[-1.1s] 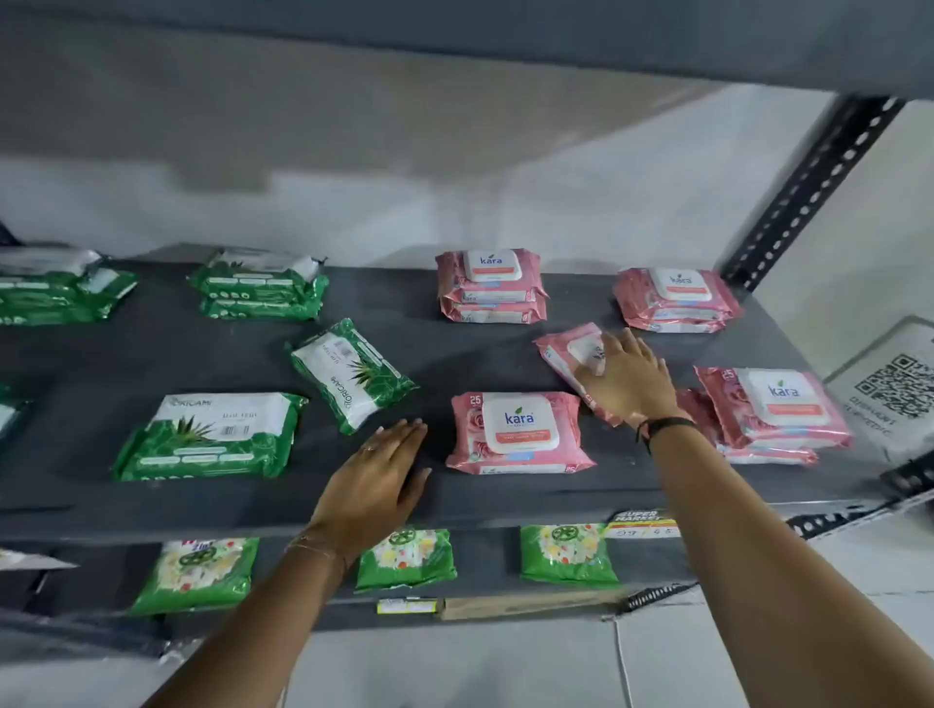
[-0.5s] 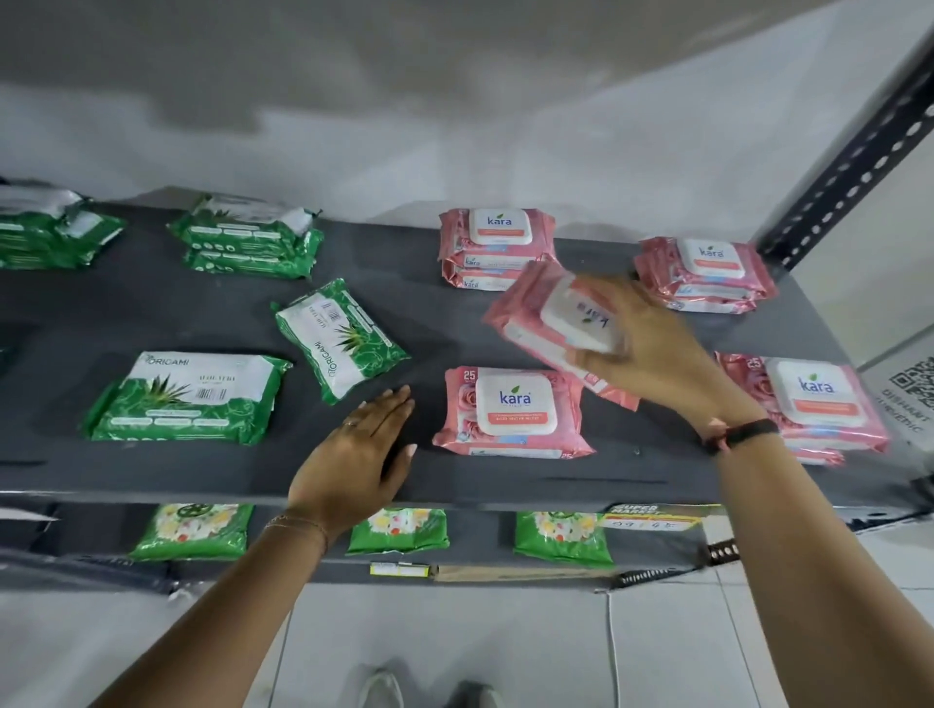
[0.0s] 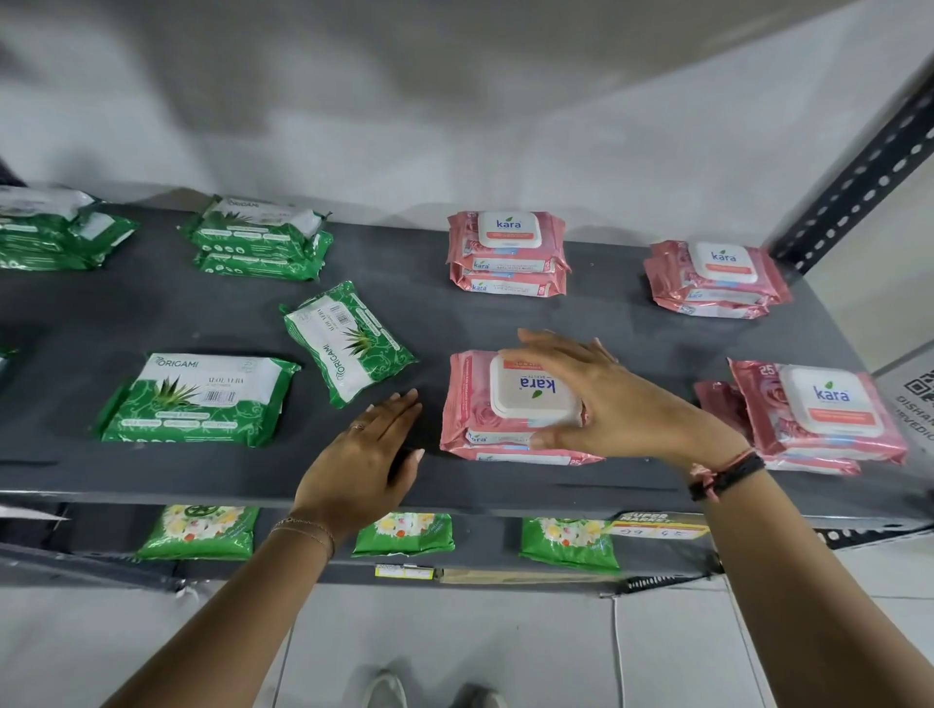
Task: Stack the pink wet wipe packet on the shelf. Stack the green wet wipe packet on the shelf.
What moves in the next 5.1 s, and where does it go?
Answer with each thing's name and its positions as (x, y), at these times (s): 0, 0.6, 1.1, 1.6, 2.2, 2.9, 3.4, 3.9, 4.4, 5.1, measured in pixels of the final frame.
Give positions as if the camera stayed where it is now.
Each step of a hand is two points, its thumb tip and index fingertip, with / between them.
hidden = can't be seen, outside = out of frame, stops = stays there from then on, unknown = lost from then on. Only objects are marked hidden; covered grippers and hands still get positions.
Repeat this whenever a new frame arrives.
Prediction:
pink Kara wet wipe packet: (522, 397) (521, 404) (518, 401) (518, 397) (503, 400) stops
green Origami wet wipe packet: (347, 343) (347, 343) (347, 343) (347, 343) (333, 340) (195, 362) (166, 385) (186, 391) (189, 383) (168, 383)
left hand: (418, 447)/(415, 409) (421, 448)/(415, 409) (419, 450)/(416, 410) (422, 447)/(412, 411) (126, 417)/(111, 375) (125, 440)/(124, 396) (124, 439)/(127, 395) (125, 438)/(126, 399) (123, 438)/(128, 398) (61, 421)/(67, 357)
right hand: (526, 436)/(498, 349) (550, 436)/(503, 351) (508, 452)/(511, 338) (507, 444)/(515, 339) (310, 343)/(343, 299) (157, 407)/(157, 337) (102, 385)/(115, 352) (208, 392)/(116, 352) (162, 422)/(151, 325) (133, 417)/(157, 306)

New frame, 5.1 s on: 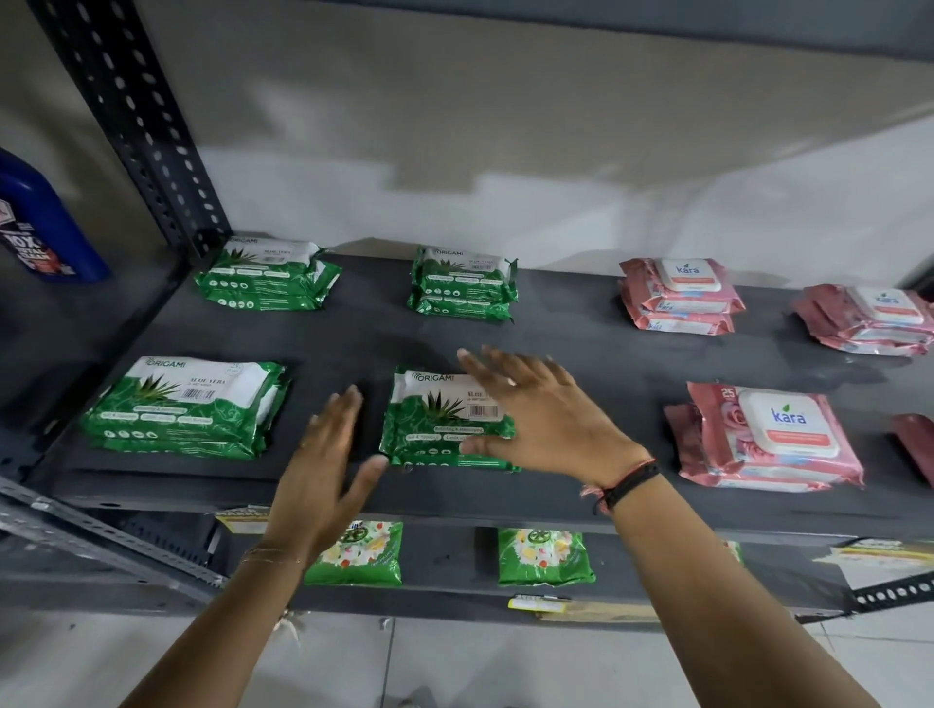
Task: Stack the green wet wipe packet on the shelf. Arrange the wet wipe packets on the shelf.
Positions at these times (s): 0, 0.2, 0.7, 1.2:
left hand: (390, 444)/(357, 387) (412, 385)/(384, 335) (498, 383)/(458, 360) (516, 372)/(473, 326)
right hand: (458, 441)/(461, 344) (615, 385)/(626, 338) (744, 397)/(719, 373) (756, 390)/(755, 346)

